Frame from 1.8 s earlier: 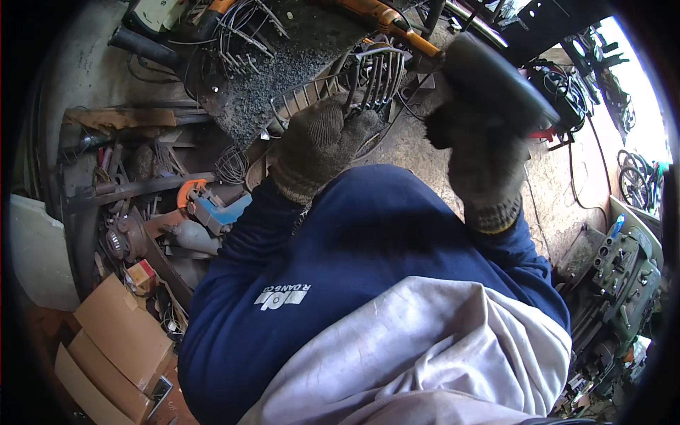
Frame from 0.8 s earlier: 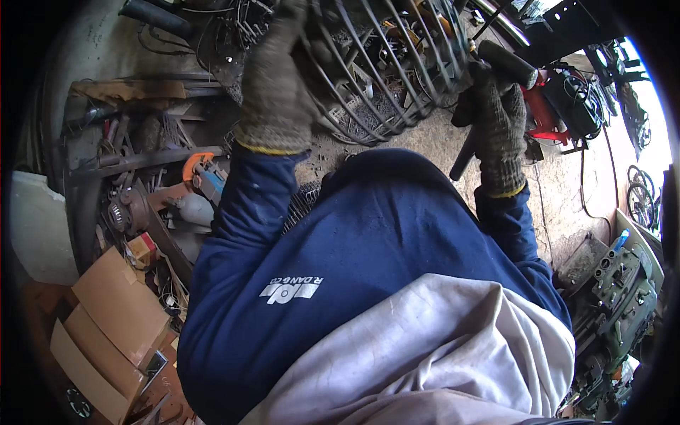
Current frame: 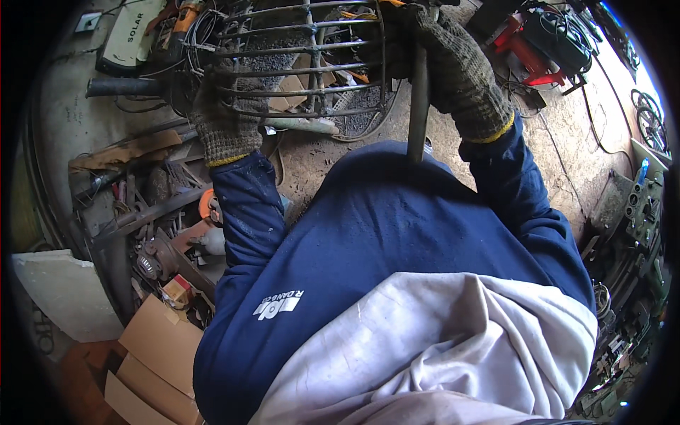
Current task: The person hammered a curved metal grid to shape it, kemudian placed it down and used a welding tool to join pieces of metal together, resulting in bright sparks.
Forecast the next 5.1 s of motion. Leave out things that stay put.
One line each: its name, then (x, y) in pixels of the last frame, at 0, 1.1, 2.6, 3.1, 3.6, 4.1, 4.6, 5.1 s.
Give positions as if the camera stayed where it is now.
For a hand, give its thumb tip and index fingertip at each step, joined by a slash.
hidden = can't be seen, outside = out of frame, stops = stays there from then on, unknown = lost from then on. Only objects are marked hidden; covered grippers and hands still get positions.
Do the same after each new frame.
curved metal wire grid: (303, 53) (319, 63) (311, 65) (323, 64) (307, 61) (332, 92) (331, 94) (287, 56)
metal hammer: (422, 58) (359, 48) (399, 8) (483, 41) (416, 42) (434, 25) (439, 27) (336, 55)
left hand: (206, 69)/(218, 65) (334, 99)/(331, 90) (302, 97)/(304, 88) (318, 105)/(313, 92) (308, 99)/(304, 92) (300, 134)/(301, 115) (287, 139)/(289, 117) (304, 100)/(301, 92)
right hand: (414, 22)/(391, 21) (352, 73)/(330, 38) (378, 38)/(363, 21) (393, 71)/(371, 34) (336, 92)/(316, 51) (408, 42)/(404, 21) (422, 44)/(418, 18) (343, 73)/(318, 49)

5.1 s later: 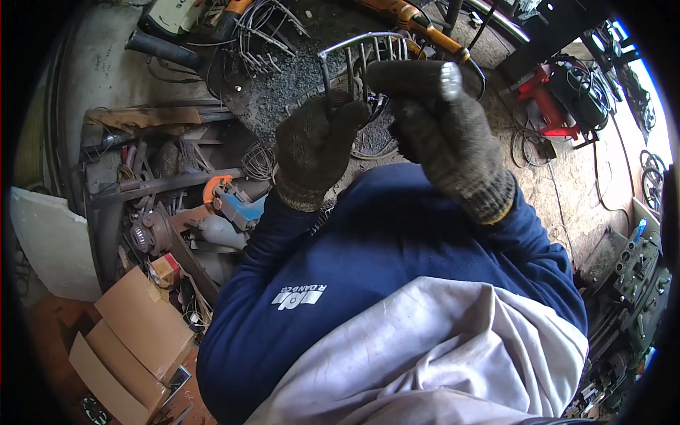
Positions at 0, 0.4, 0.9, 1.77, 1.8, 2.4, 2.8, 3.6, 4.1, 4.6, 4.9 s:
curved metal wire grid: (359, 66) (366, 67) (365, 56) (369, 76) (368, 77) (377, 94) (386, 97) (389, 104) (391, 109) (423, 79) (410, 96)
metal hammer: (414, 82) (453, 74) (425, 74) (434, 75) (432, 76) (488, 58) (489, 70) (481, 71) (486, 80) (501, 73) (477, 120)
left hand: (367, 111)/(361, 103) (364, 102)/(350, 102) (374, 108)/(369, 93) (361, 105)/(364, 98) (363, 107)/(365, 99) (327, 110)/(320, 90) (323, 92)/(333, 86) (311, 53)/(326, 48) (340, 84)/(349, 59) (373, 131)/(379, 103) (360, 72)/(372, 71)
right hand: (418, 100)/(398, 71) (420, 83)/(401, 58) (409, 100)/(391, 70) (417, 103)/(402, 76) (414, 103)/(399, 76) (471, 62)/(463, 44) (475, 77)/(464, 61) (464, 76)/(456, 72) (466, 82)/(459, 73) (488, 70)/(474, 74) (475, 71)/(464, 76)

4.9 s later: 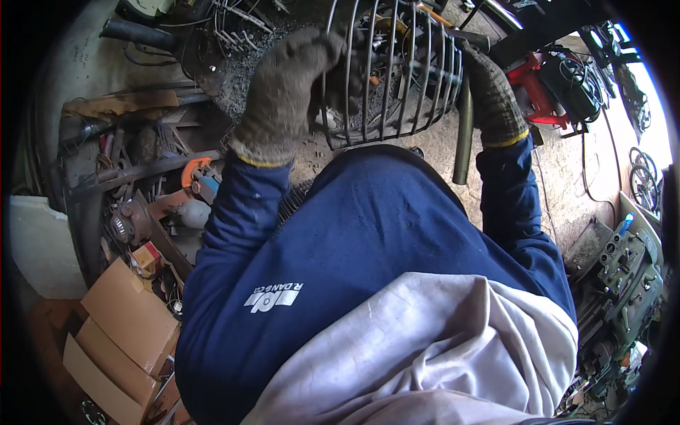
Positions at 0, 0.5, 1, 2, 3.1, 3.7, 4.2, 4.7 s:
curved metal wire grid: (393, 72) (383, 70) (384, 64) (374, 97) (313, 78) (304, 77) (320, 68) (315, 70)
metal hammer: (465, 101) (468, 111) (488, 42) (516, 85) (401, 109) (363, 110) (423, 79) (405, 98)
left hand: (336, 44)/(351, 44) (303, 7)/(317, 5) (349, 83)/(363, 62) (299, 74)/(315, 49) (229, 59)/(227, 43) (246, 68)/(240, 48) (251, 57)/(251, 42) (248, 54)/(239, 39)
right hand: (466, 49)/(453, 54) (460, 51)/(447, 58) (477, 46)/(467, 35) (478, 95)/(473, 66) (385, 127)/(367, 92) (356, 138)/(353, 104) (393, 105)/(380, 69) (384, 115)/(370, 82)

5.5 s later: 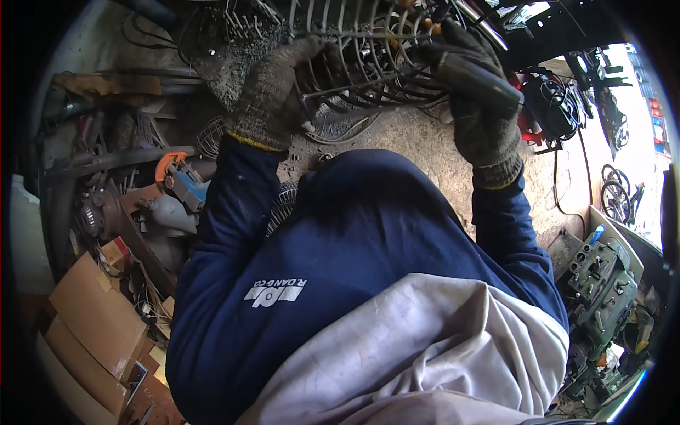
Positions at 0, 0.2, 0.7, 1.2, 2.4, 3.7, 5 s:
curved metal wire grid: (363, 58) (389, 73) (398, 107) (399, 105) (394, 103) (263, 63) (285, 6)
metal hammer: (478, 85) (492, 89) (466, 55) (458, 55) (452, 57) outside hidden
left hand: (309, 40)/(327, 43) (339, 68)/(353, 82) (364, 53)/(383, 50) (381, 58)/(389, 37) (374, 76)/(382, 63) (197, 117)/(193, 99) outside
right hand: (451, 87)/(445, 58) (470, 84)/(464, 56) (460, 64)/(443, 51) (454, 65)/(438, 52) (448, 66)/(433, 60) outside unknown

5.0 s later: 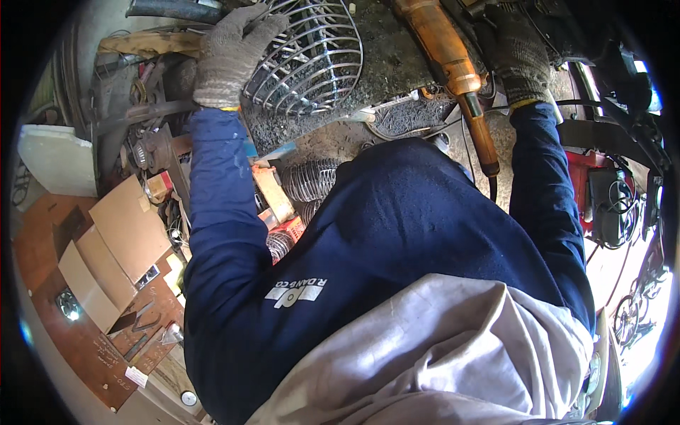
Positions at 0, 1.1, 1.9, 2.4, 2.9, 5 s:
curved metal wire grid: (306, 55) (273, 77) (273, 77) (308, 61) (302, 42) (268, 99)
left hand: (278, 23)/(265, 10) (252, 119)/(239, 109) (261, 116)/(246, 98) (284, 29)/(261, 15) (269, 16)/(259, 12) (229, 97)/(215, 75)

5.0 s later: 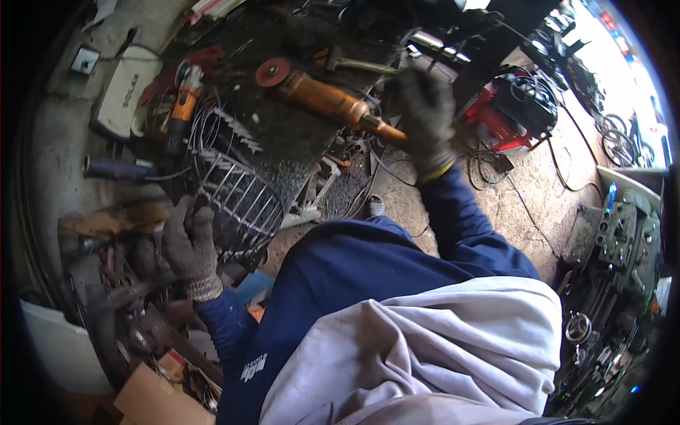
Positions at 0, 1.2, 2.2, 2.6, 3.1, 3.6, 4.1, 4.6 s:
curved metal wire grid: (236, 204) (238, 207) (234, 236) (255, 224) (257, 223) (241, 219) (236, 226) (236, 226)
welding electrode holder with rod: hidden (538, 49) (431, 263) (378, 242) (361, 227) (380, 214) (381, 212) (392, 216)
left hand: (206, 211)/(186, 202) (224, 192)/(205, 190) (233, 208)/(218, 195) (263, 185)/(245, 168) (265, 208)/(227, 180) (243, 240)/(202, 221) (218, 234)/(201, 225) (200, 224)/(204, 225)
right hand: (395, 81)/(396, 69) (495, 50)/(514, 52) (407, 279)/(424, 247) (364, 255)/(373, 231) (357, 243)/(364, 221) (369, 229)/(376, 211) (365, 229)/(376, 207) (374, 233)/(384, 217)

